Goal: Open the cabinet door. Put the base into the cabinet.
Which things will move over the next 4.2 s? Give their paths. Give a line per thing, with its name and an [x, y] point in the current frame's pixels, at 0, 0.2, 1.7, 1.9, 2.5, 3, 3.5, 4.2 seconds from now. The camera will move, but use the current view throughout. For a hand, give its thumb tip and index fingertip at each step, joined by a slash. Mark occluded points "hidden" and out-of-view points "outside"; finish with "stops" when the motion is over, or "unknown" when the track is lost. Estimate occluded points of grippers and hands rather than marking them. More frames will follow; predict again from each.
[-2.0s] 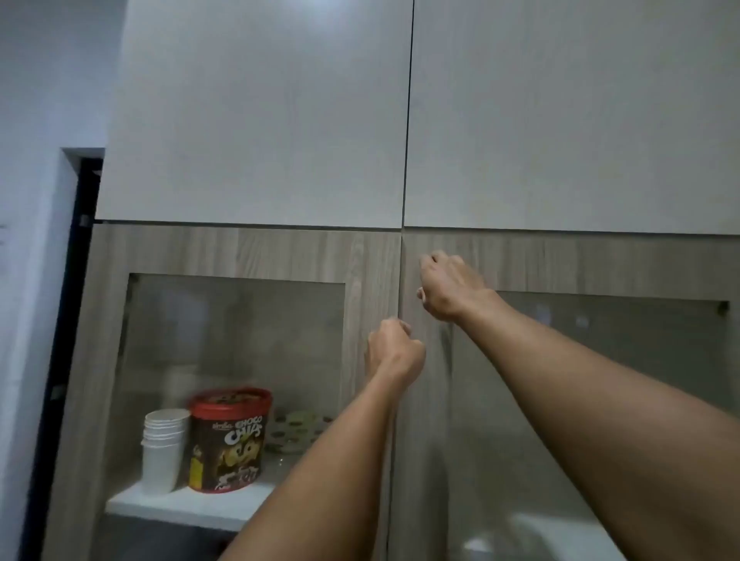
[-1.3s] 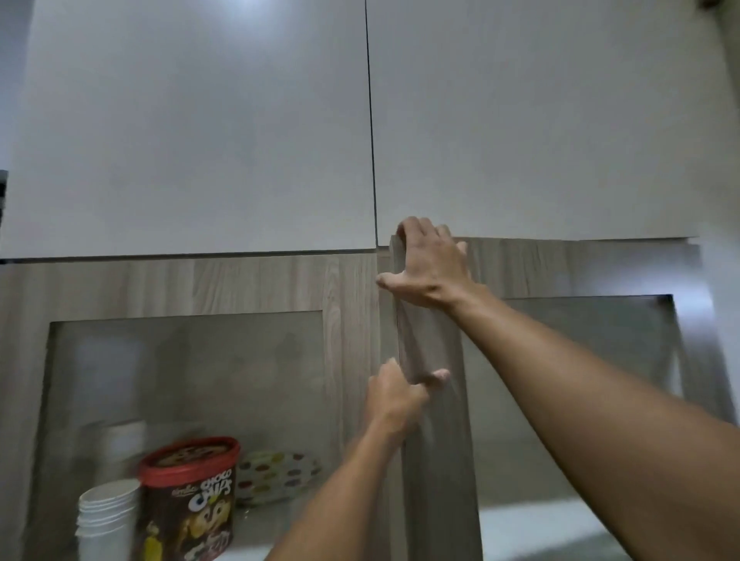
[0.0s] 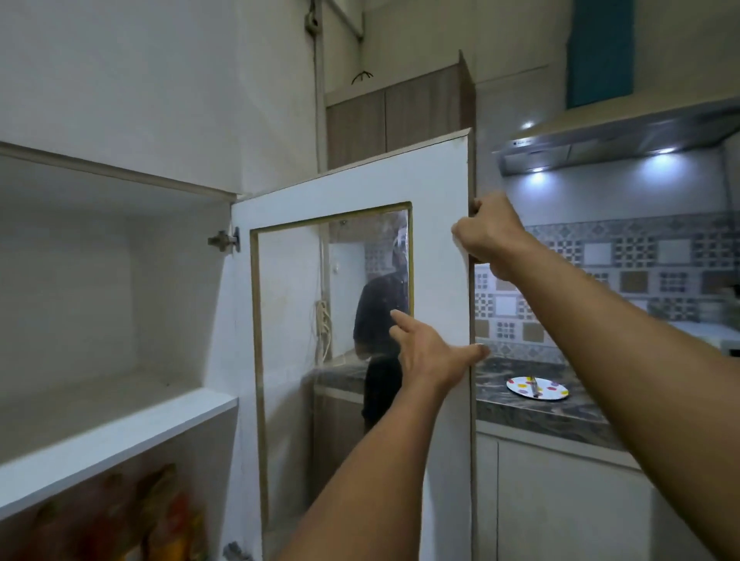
wooden cabinet door with glass panel: [353, 387] [363, 364] hidden hidden hidden hidden hidden hidden
left hand: [488, 342]/[393, 307] [501, 327]/[438, 301] unknown
right hand: [459, 229]/[455, 227] [486, 239]/[480, 237] outside unknown

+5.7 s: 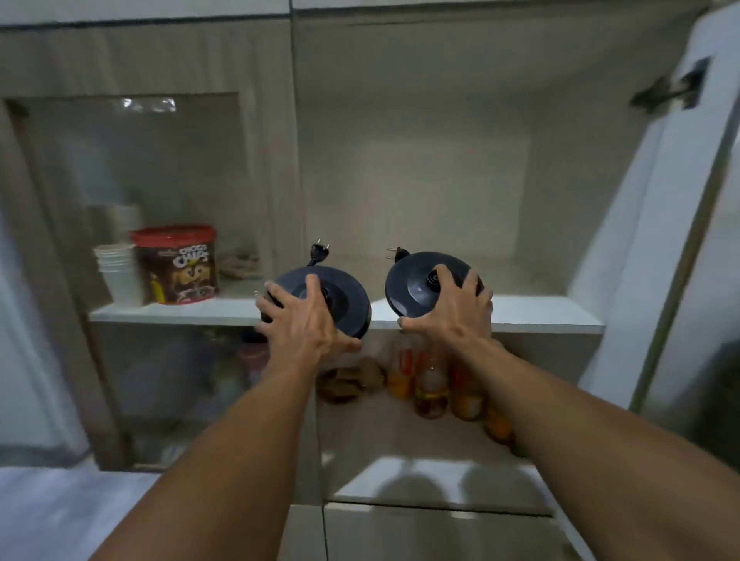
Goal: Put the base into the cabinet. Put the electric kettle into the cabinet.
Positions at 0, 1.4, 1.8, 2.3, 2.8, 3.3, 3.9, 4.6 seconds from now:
round black kettle base: [318, 303] [432, 275] stops
round black kettle base: [431, 287] [493, 270] stops
steel electric kettle with black handle: outside outside outside outside outside outside hidden [40, 507]
steel electric kettle with black handle: outside outside outside outside outside outside outside [239, 389]
left hand: [364, 341]/[311, 279] [459, 284]/[418, 262] [446, 277]/[411, 254] [265, 375]/[197, 334] unknown
right hand: [401, 320]/[439, 266] [469, 280]/[491, 262] [472, 278]/[491, 258] [305, 345]/[325, 302] outside outside outside [228, 364]/[229, 371]

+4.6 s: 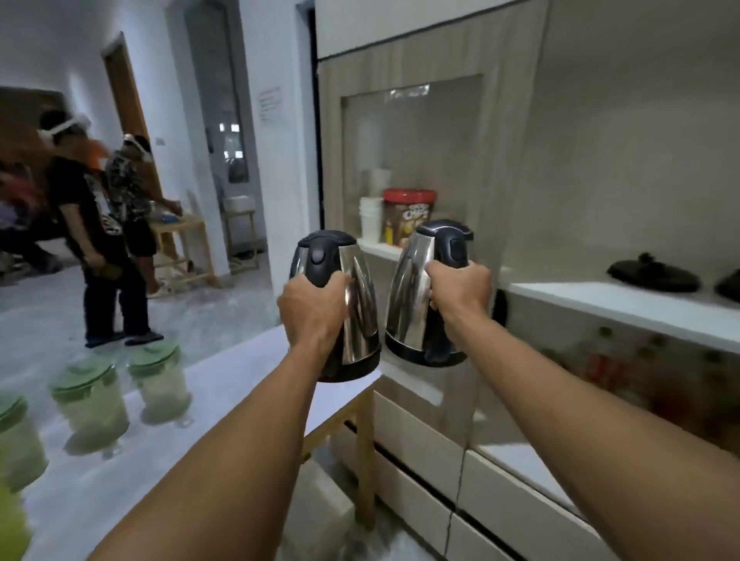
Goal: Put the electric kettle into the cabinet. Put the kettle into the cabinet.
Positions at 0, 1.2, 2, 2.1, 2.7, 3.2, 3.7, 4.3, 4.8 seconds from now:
round black kettle base: [653, 275] [653, 275] [674, 281] [673, 281] [692, 275] [709, 274] [700, 273] stops
round black kettle base: [730, 287] [730, 287] outside outside outside outside outside stops
steel electric kettle with black handle: [333, 305] [685, 206] [684, 220] [683, 221] [704, 218] [719, 219] [722, 214] stops
steel electric kettle with black handle: [430, 293] outside outside outside outside stops
left hand: [338, 273]/[338, 285] [710, 177]/[701, 194] [693, 227]/[677, 230] [685, 248]/[661, 249] [703, 249]/[684, 245] [723, 251]/[704, 247] [702, 247]/[682, 231] [363, 286]/[330, 247] [1, 433]/outside
right hand: [429, 269]/[428, 274] outside outside outside outside outside outside [409, 270]/[418, 243] [95, 394]/[105, 363]

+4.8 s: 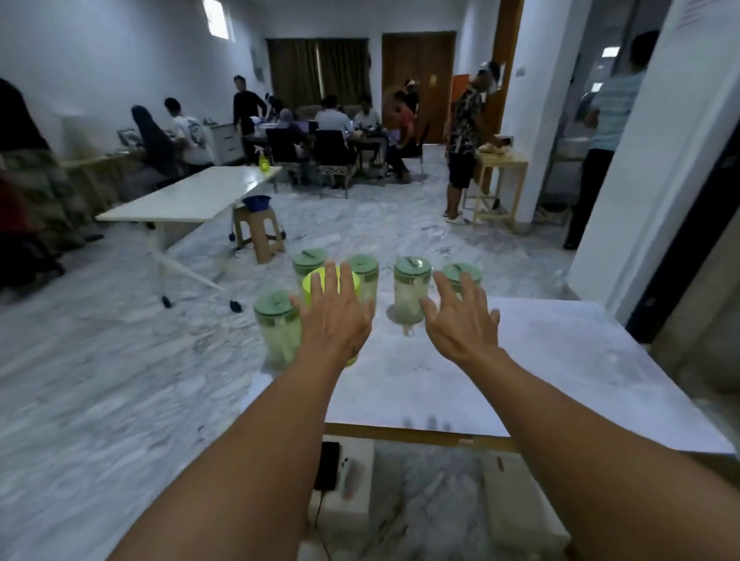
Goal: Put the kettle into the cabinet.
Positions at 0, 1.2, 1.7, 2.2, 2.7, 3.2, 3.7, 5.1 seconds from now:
lime yellow plastic pitcher: [330, 289] [349, 314] [567, 336] hidden hidden hidden hidden hidden
clear pitcher with green lid: [279, 327] [278, 314] [443, 282] outside hidden outside outside outside
left hand: [371, 293]/[342, 260] [271, 305]/[282, 318] [412, 216]/[426, 247] outside unknown
right hand: [425, 295]/[437, 272] [351, 297]/[349, 319] [625, 255]/[610, 305] unknown

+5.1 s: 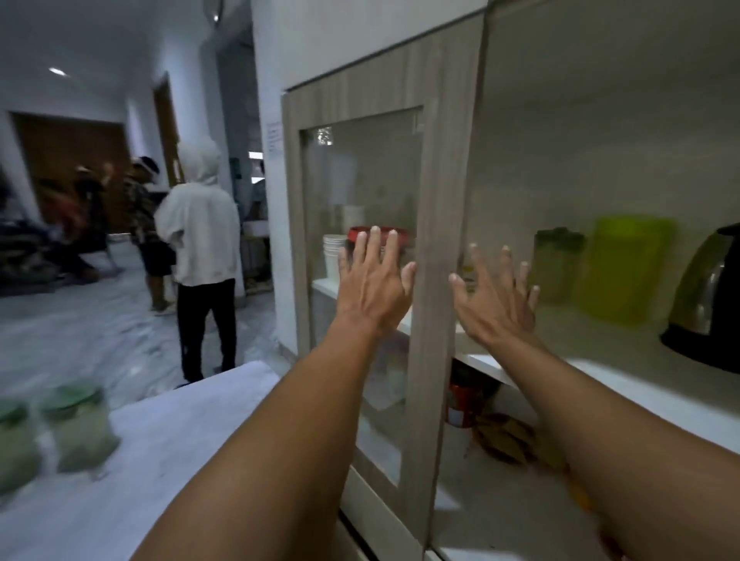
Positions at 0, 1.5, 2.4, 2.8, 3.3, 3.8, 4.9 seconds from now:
clear pitcher with green lid: outside outside outside outside outside [139, 333] [528, 278]
clear pitcher with green lid: outside outside outside outside outside [241, 350] [592, 291]
left hand: [410, 260]/[391, 227] outside outside outside outside [85, 262]/[149, 302] [516, 249]/[522, 269]
right hand: [455, 275]/[476, 244] outside outside outside outside [290, 286]/[288, 334] [632, 256]/[621, 275]

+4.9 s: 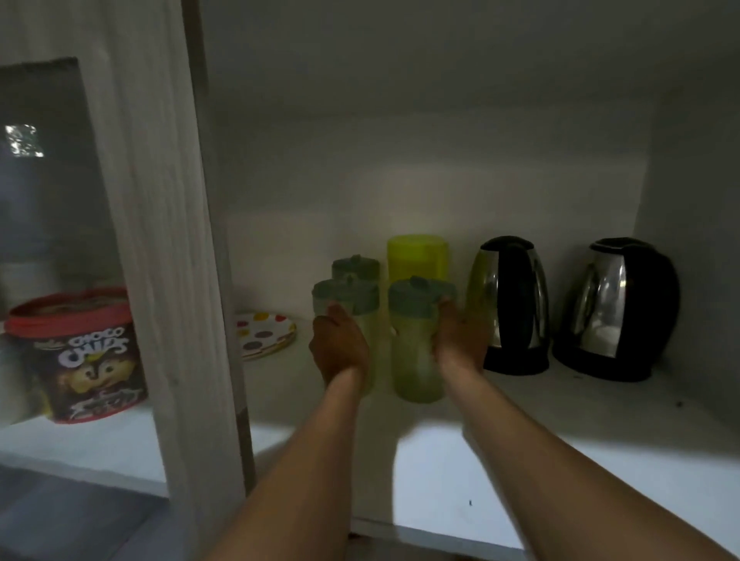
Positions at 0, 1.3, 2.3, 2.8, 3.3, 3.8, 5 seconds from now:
clear pitcher with green lid: [347, 335] [359, 362] stops
clear pitcher with green lid: [421, 339] [452, 366] stops
left hand: [324, 300]/[336, 321] [163, 523]/[92, 439] unknown
right hand: [447, 289]/[437, 309] [307, 486]/[342, 394] unknown

